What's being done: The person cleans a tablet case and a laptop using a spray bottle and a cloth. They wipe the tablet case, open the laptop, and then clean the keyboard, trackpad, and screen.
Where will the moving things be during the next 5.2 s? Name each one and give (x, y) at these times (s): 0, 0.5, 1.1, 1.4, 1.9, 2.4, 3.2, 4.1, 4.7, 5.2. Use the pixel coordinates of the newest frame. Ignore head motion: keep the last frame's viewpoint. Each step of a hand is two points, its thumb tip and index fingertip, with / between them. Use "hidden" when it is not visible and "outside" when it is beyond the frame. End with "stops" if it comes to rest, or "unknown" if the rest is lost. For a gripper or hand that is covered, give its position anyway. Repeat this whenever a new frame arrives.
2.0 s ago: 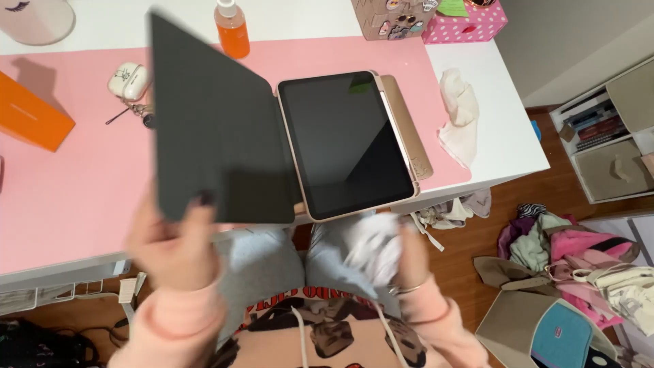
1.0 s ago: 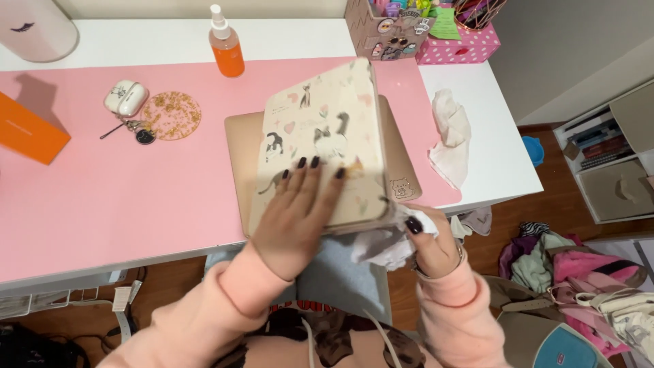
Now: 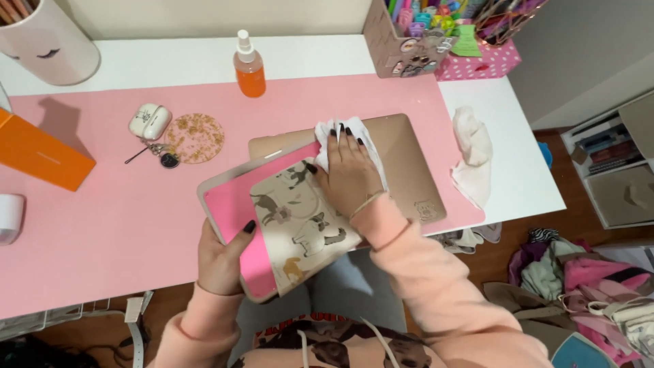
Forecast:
pink tablet in cat-print case: (284, 215) (284, 216) (284, 218) (276, 217) (300, 202) (302, 214) (292, 227) outside outside outside
white cleaning cloth: (345, 143) (342, 149) (342, 152) (287, 162) (288, 272) (231, 197) (374, 164) (378, 186) stops
small white box with earbud picture: (9, 218) (9, 218) (9, 218) (9, 218) (9, 218) (9, 218) (9, 218) (9, 212) (88, 199) (151, 190)
orange cardboard box: (41, 150) (41, 150) (41, 150) (41, 150) (41, 150) (41, 150) (41, 150) (41, 150) (41, 150) (42, 105)
left hand: (259, 219)/(234, 199) (251, 224)/(230, 205) (263, 221)/(237, 195) (246, 215)/(233, 195) (185, 221)/(238, 194) (228, 213)/(236, 207) (215, 228)/(222, 207) outside outside outside
right hand: (312, 170)/(332, 136) (309, 179)/(324, 145) (312, 173)/(321, 147) (275, 209)/(263, 169) (285, 325)/(253, 303) (227, 278)/(208, 212) (355, 190)/(350, 158) (20, 240)/outside (101, 231)/(111, 215) (50, 118)/(58, 81)

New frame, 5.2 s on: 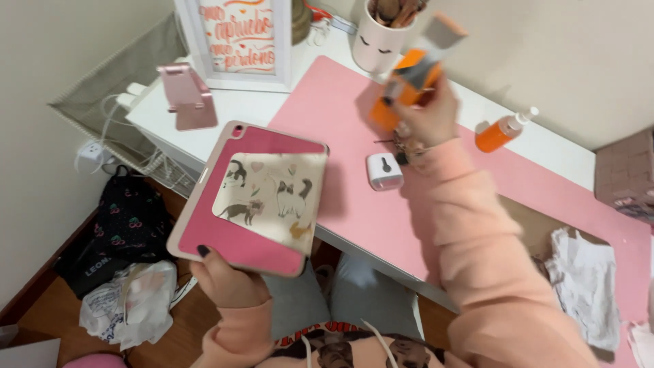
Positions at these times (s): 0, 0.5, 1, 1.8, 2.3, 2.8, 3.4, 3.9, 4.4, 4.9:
pink tablet in cat-print case: (255, 199) (321, 184) (317, 182) (333, 166) (318, 156) (330, 160) (332, 154) (333, 116) (334, 126) (337, 142)
earbuds case with keychain: (410, 123) (410, 123) (410, 123) (410, 123) (421, 107) (427, 114) stops
small white box with earbud picture: (384, 170) (384, 170) (389, 163) (443, 139) (449, 144) stops
orange cardboard box: (407, 87) (478, 133) (516, 149) stops
left hand: (205, 248)/(203, 239) (266, 229)/(304, 238) (311, 233)/(327, 228) (390, 214)/(390, 218) (373, 193)/(378, 198) (273, 190)/(267, 175) (277, 201)/(257, 172) (259, 102)/(227, 73) (262, 110)/(228, 73) (268, 115)/(239, 81)
right hand: (390, 93)/(412, 75) (459, 140)/(499, 118) (396, 171)/(392, 145) (405, 168)/(399, 143) (390, 137)/(394, 116) (384, 195)/(394, 155) (378, 187)/(407, 142) (416, 97)/(427, 65) (421, 91)/(430, 59) (428, 108)/(430, 77)

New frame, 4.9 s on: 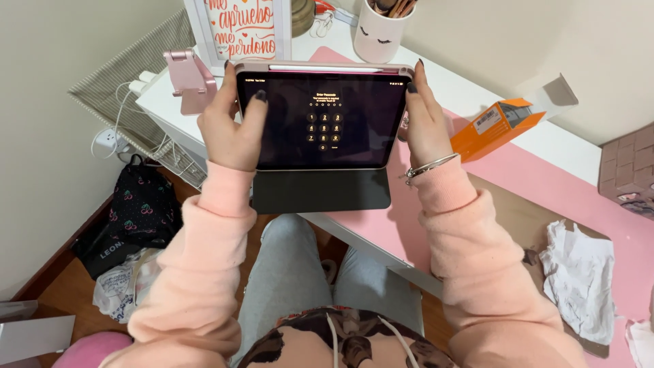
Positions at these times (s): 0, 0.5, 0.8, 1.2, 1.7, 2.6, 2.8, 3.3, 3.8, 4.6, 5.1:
pink tablet in cat-print case: (323, 125) (319, 126) (321, 126) (339, 113) (362, 91) (358, 76) (358, 76) (358, 76) (353, 78) (356, 68) (358, 69)
earbuds case with keychain: (419, 103) (419, 103) (419, 103) (419, 103) hidden hidden (442, 99) (467, 83) (364, 161) stops
left hand: (258, 97)/(232, 65) (281, 215)/(242, 157) (279, 214)/(245, 155) (287, 199)/(267, 141) (305, 166)/(288, 113) (309, 153)/(285, 112) (308, 157)/(286, 120) (312, 155)/(292, 121) (277, 78)/(280, 71) (284, 62)/(293, 56) (286, 70)/(292, 64)
right hand: (413, 92)/(418, 63) (358, 209)/(390, 153) (355, 214)/(393, 154) (364, 191)/(403, 143) (373, 167)/(421, 109) (420, 111)/(421, 86) (420, 107)/(428, 95) (459, 79)/(473, 89) (375, 139)/(393, 114) (431, 69)/(412, 58) (431, 73)/(408, 63)

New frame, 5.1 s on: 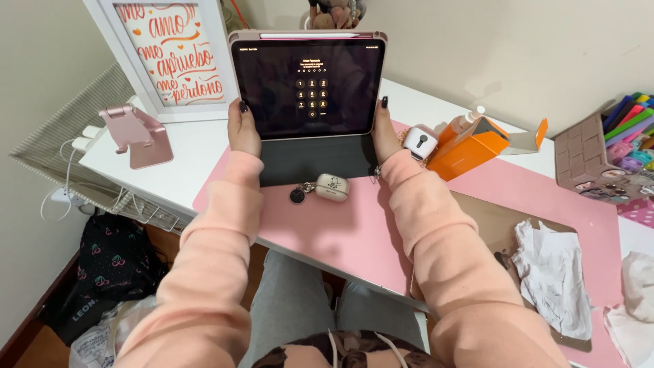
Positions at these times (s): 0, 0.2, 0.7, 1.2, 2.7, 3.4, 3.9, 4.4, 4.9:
small white box with earbud picture: (419, 142) (419, 142) (419, 142) (419, 142) (285, 159) (218, 186) (227, 192) stops
orange cardboard box: (468, 149) (468, 149) (468, 149) (468, 149) (351, 150) (253, 179) (266, 185) stops
small orange spray bottle: (460, 127) (460, 127) (460, 127) (460, 127) (460, 127) (460, 127) (460, 127) (458, 132) (461, 152)
clear gold-flake coaster: (409, 138) (409, 138) (409, 138) (409, 138) (409, 138) (409, 138) (409, 138) (411, 158) (412, 171)
left hand: (241, 105)/(246, 98) (248, 112)/(241, 104) (265, 168)/(226, 142) (267, 170)/(229, 140) (291, 171)/(278, 135) (233, 202)/(216, 160) (226, 232)/(170, 204) (432, 164)/(431, 133) (416, 190)/(415, 167)
right hand: (379, 96)/(357, 87) (373, 101)/(370, 97) (369, 126)/(380, 116) (374, 114)/(383, 112) (335, 167)/(359, 138) (250, 206)/(270, 177) (302, 213)/(329, 158) (443, 140)/(481, 115) (447, 159)/(467, 144)

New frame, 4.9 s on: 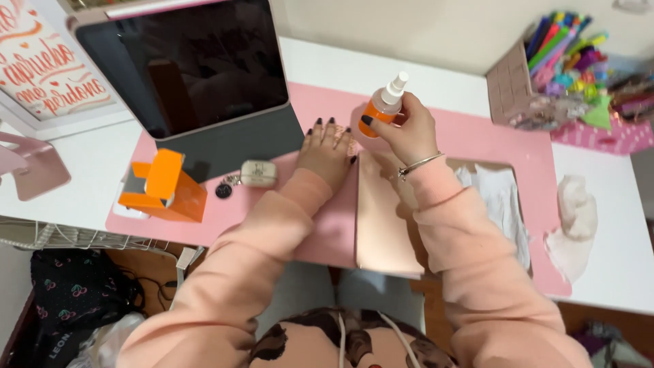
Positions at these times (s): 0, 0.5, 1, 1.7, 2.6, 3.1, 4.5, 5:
small orange spray bottle: (381, 110) (348, 194) (329, 204) stops
clear gold-flake coaster: (339, 139) (323, 226) (337, 272) (414, 236) (230, 289) outside outside outside
left hand: (352, 158)/(346, 133) (330, 265)/(324, 209) (343, 282)/(348, 285) (278, 282)/(269, 266) (182, 307)/(183, 288) outside outside unknown
right hand: (367, 121)/(387, 100) (331, 211)/(351, 182) (353, 228)/(363, 193) (423, 237)/(423, 215) (245, 278)/(226, 248) outside outside outside

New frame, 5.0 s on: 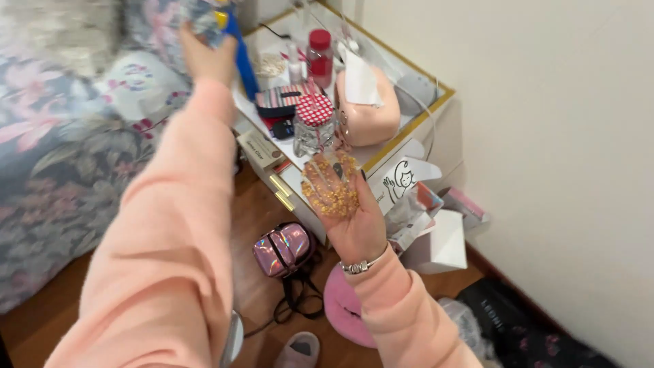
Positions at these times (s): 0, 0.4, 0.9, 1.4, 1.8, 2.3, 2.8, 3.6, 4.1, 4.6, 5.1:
clear gold-flake coaster: (332, 185) (352, 175) (441, 244) outside hidden hidden outside outside hidden hidden hidden
blue spray bottle with yellow nozzle: (238, 51) (244, 62) (259, 225) outside hidden hidden outside outside outside outside hidden
left hand: (230, 36)/(195, 14) (234, 22)/outside (276, 210)/(279, 180) outside outside outside outside outside unknown
right hand: (360, 173)/(341, 153) (378, 167)/(361, 147) (493, 254)/(461, 212) outside unknown

